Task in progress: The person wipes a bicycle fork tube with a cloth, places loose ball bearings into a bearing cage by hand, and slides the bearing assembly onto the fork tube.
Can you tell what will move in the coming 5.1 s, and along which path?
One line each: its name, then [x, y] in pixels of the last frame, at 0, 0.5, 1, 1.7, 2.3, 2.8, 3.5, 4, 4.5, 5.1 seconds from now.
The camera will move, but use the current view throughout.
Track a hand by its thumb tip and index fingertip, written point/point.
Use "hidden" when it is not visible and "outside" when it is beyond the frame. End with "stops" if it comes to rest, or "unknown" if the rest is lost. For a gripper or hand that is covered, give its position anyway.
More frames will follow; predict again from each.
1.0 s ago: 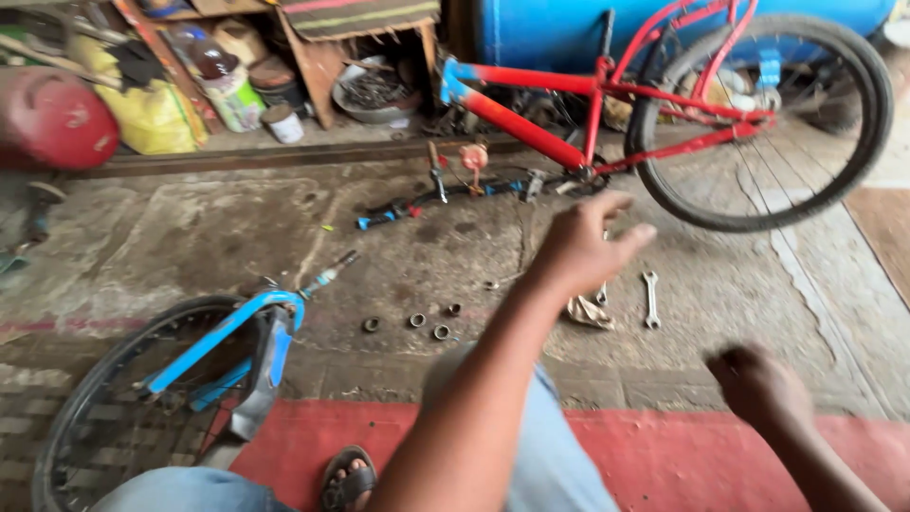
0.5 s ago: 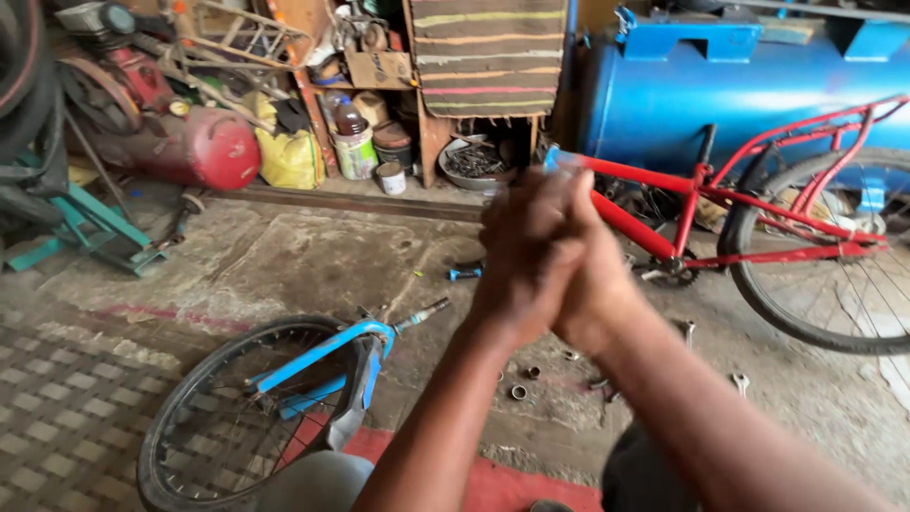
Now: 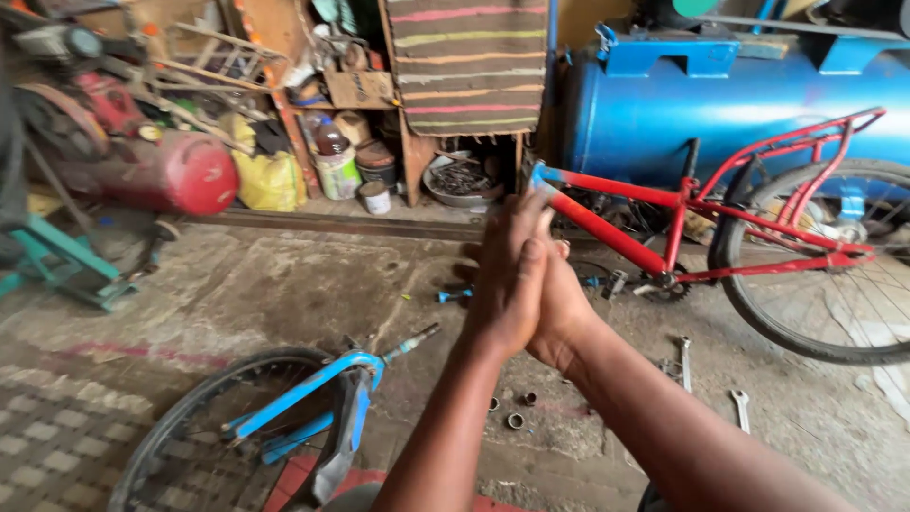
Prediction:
blue bicycle fork with front wheel and mudguard: [284, 402] [284, 402] [284, 402] [284, 402] [279, 397] [291, 413] [345, 325] [373, 374] [388, 347] [405, 342]
small metal bearing ring: [492, 404] [492, 404] [492, 404] [492, 404] [483, 400] [458, 362] [476, 216] [441, 229] [424, 206] [448, 171]
left hand: [531, 234]/[514, 177] [549, 227]/[552, 234] [456, 302]/[437, 287] [385, 296]/[367, 293] [360, 336]/[342, 320] [319, 374]/[324, 352] [323, 303]/[299, 285] [357, 344]/[320, 338] [391, 341]/[353, 332] [412, 334]/[350, 291]
right hand: [540, 217]/[490, 225] [586, 213]/[563, 231] [503, 346]/[507, 331] [482, 404]/[471, 389] [483, 386]/[470, 382] [453, 357]/[451, 346] [470, 225]/[472, 215] [437, 250]/[440, 230] [431, 205]/[422, 194] [459, 169]/[449, 163]

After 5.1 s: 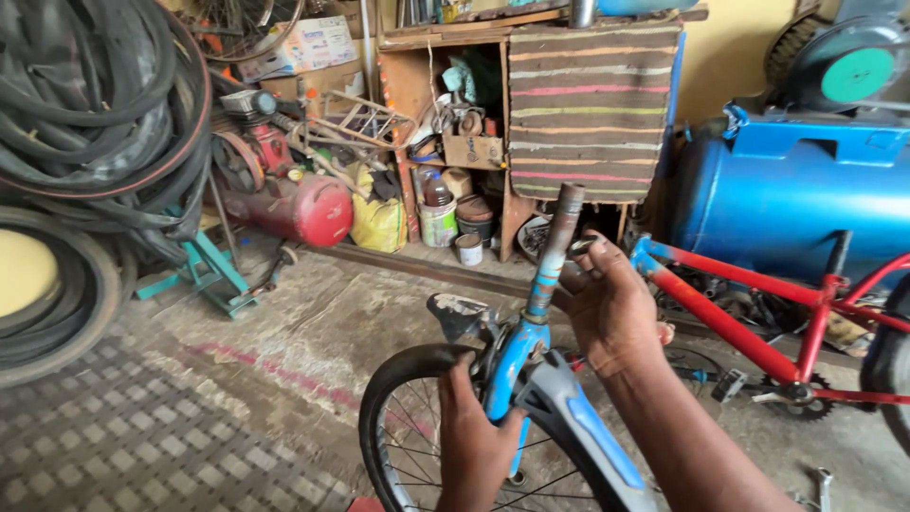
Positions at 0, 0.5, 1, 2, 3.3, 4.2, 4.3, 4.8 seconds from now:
blue bicycle fork with front wheel and mudguard: [509, 412] [507, 393] [513, 385] [511, 391] [491, 390] [495, 392] [494, 392] [470, 390]
small metal bearing ring: [582, 246] [614, 205] [597, 159] [580, 181] [523, 304] [529, 294] [529, 294] [494, 308]
left hand: [522, 408]/[466, 350] [521, 398]/[471, 352] [529, 400]/[474, 348] [533, 396]/[476, 347] [514, 388]/[458, 340] [524, 384]/[464, 337] [523, 385]/[467, 340] [490, 395]/[460, 356]
right hand: [600, 248]/[589, 240] [636, 197]/[615, 195] [623, 162]/[601, 165] [602, 182]/[580, 179] [534, 307]/[526, 297] [531, 306]/[525, 268] [530, 305]/[524, 264] [556, 268]/[506, 291]

